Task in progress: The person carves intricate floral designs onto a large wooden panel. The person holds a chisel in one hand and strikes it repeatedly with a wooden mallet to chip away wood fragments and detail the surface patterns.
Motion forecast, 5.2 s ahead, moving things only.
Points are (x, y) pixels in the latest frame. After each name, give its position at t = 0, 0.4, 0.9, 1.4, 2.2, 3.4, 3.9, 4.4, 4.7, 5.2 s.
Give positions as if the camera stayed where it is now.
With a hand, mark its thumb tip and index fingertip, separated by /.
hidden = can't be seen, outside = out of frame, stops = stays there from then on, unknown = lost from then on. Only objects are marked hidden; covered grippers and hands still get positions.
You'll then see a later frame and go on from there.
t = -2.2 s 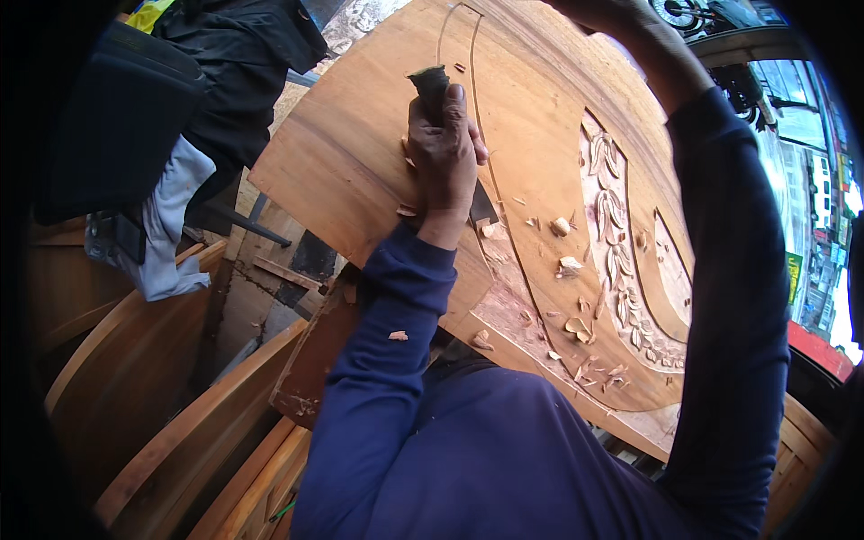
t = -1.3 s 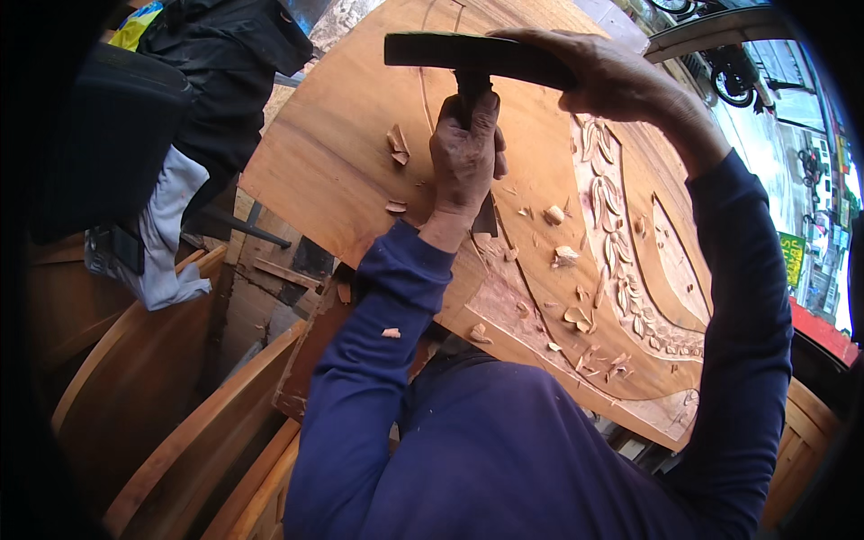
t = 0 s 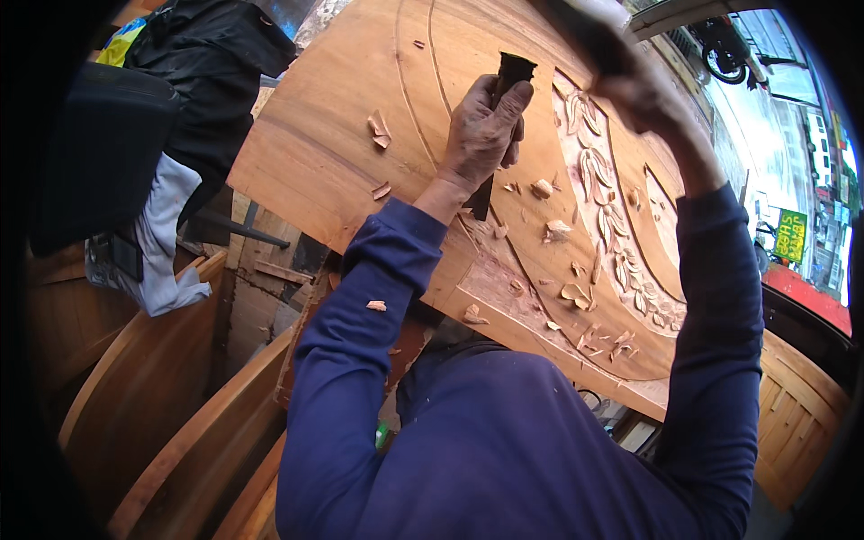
wide flat chisel with wooden handle: (497, 135) (511, 149) (533, 163) (540, 187) (327, 236) (444, 94) (482, 104) (516, 131) (527, 146) (366, 108)
dark wooden block mallet: (583, 30) (559, 72) (643, 86) (626, 172) (644, 245) (711, 136) (613, 40) (598, 66) (618, 112) (645, 224)
left hand: (523, 87)/(517, 101) (553, 109)/(542, 121) (579, 129)/(565, 143) (587, 155)/(584, 180) (303, 232)/(288, 222) (448, 34)/(461, 54) (514, 56)/(513, 78) (550, 98)/(546, 121) (567, 122)/(557, 145) (340, 83)/(374, 76)
right hand: (588, 98)/(570, 34) (610, 139)/(600, 71) (628, 156)/(649, 101) (612, 235)/(648, 184) (614, 274)/(645, 246) (668, 165)/(700, 136) (587, 60)/outside (607, 133)/(621, 72) (603, 178)/(640, 123) (606, 257)/(653, 227)

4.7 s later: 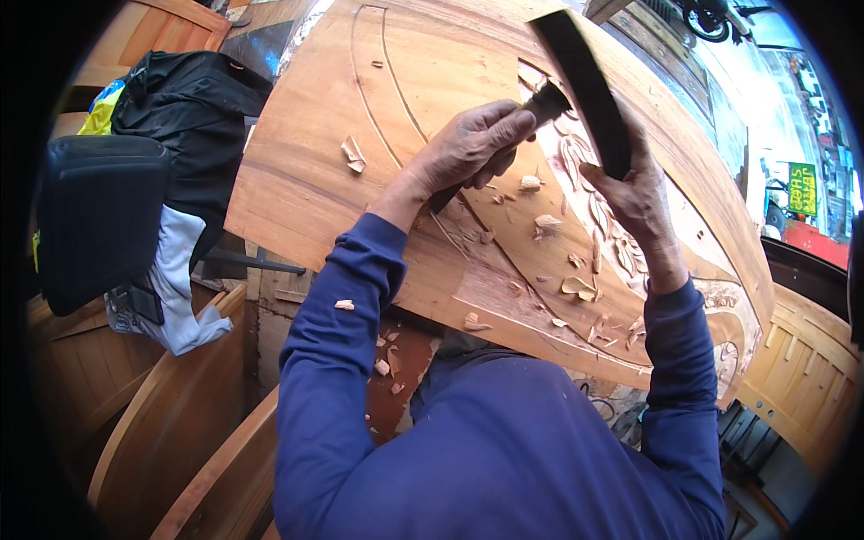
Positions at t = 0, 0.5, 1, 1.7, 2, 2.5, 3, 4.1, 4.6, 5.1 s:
wide flat chisel with wooden handle: (497, 146) (322, 145) (344, 247) (349, 228) (360, 212) (364, 215) hidden (355, 216) (371, 200) (350, 253)
dark wooden block mallet: (589, 92) (641, 204) (644, 203) (350, 359) (254, 319) (208, 389) (192, 412) (196, 394) (293, 278) (214, 255)
left hand: (530, 115)/(529, 139) (288, 131)/(326, 112) (323, 240)/(318, 233) (352, 214)/(344, 214) (360, 206)/(352, 201) (370, 202)/(360, 202) (365, 209)/(359, 211) (375, 195)/(363, 202) (379, 187)/(363, 190) (345, 245)/(340, 234)
right hand: (586, 163)/(614, 99) (606, 244)/(650, 206) (610, 242)/(652, 207) (360, 375)/(200, 397) (257, 278)/(218, 355) (226, 320)/(182, 408) (243, 352)/(206, 400) (261, 319)/(201, 395) (321, 233)/(258, 298) (354, 197)/(173, 240)

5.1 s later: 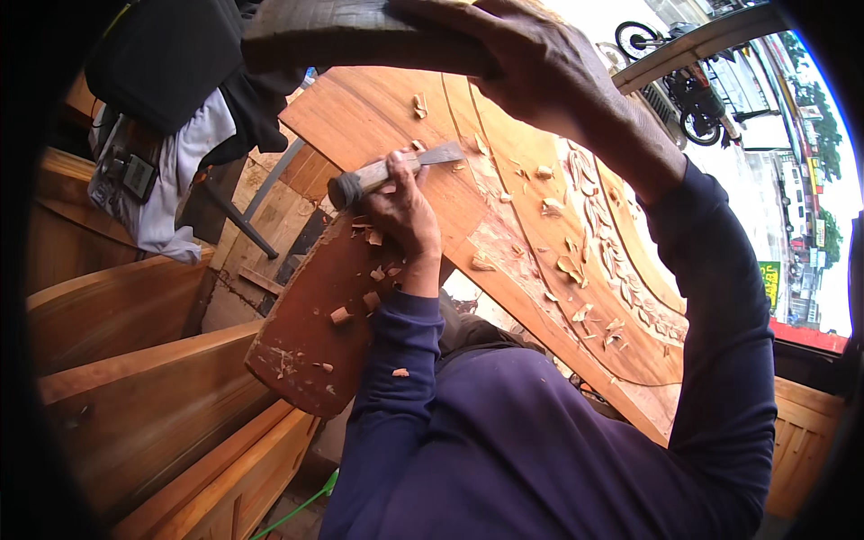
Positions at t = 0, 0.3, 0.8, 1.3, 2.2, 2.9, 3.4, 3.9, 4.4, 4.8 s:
wide flat chisel with wooden handle: (394, 167) (419, 156) (421, 158) (480, 217) (474, 135) (507, 205) (421, 182) (408, 170) (412, 179) (419, 179)
dark wooden block mallet: (385, 38) (344, 9) (367, 124) (411, 89) (641, 285) (635, 281) (628, 264) (422, 56) (379, 126) (380, 119)
left hand: (400, 152)/(388, 154) (425, 143)/(408, 150) (438, 142)/(418, 148) (516, 209)/(501, 188) (481, 143)/(476, 114) (525, 221)/(512, 203) (417, 168)/(385, 164) (432, 155)/(400, 151) (424, 170)/(398, 167) (435, 170)/(397, 160)
right hand: (493, 62)/outside (454, 60)/(367, 1) (439, 101)/(360, 120) (488, 88)/(411, 75) (610, 299)/(630, 289) (604, 300)/(624, 286) (601, 290)/(628, 271) (483, 132)/(482, 43) (381, 119)/(349, 133) (445, 114)/(373, 107)

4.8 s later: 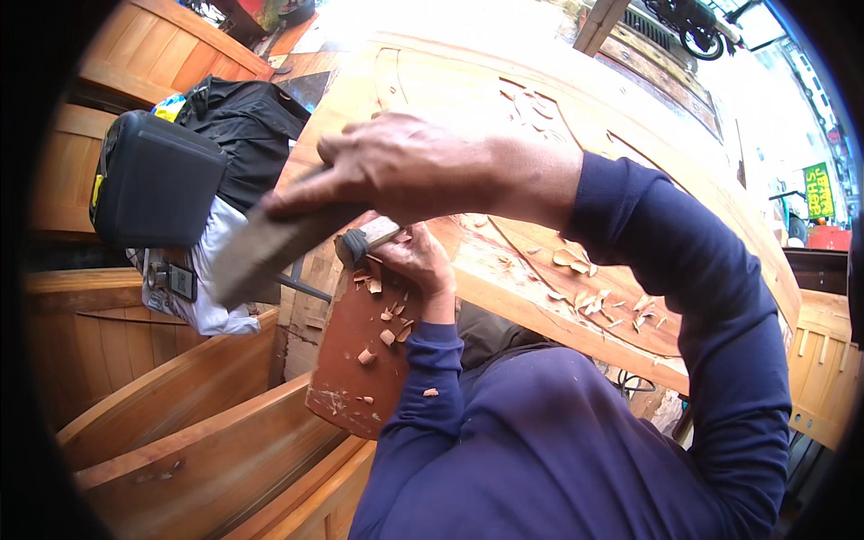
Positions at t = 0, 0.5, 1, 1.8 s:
wide flat chisel with wooden handle: (391, 225) (396, 233) (405, 297) (345, 166)
dark wooden block mallet: (300, 223) (308, 234) (536, 168) (654, 288)
left hand: (402, 213)/(368, 216) (409, 210)/(388, 214) (397, 283)/(376, 249) (359, 161)/(339, 146)
right hand: (352, 188)/(291, 216) (333, 217)/(297, 245) (559, 218)/(555, 160) (663, 331)/(695, 313)

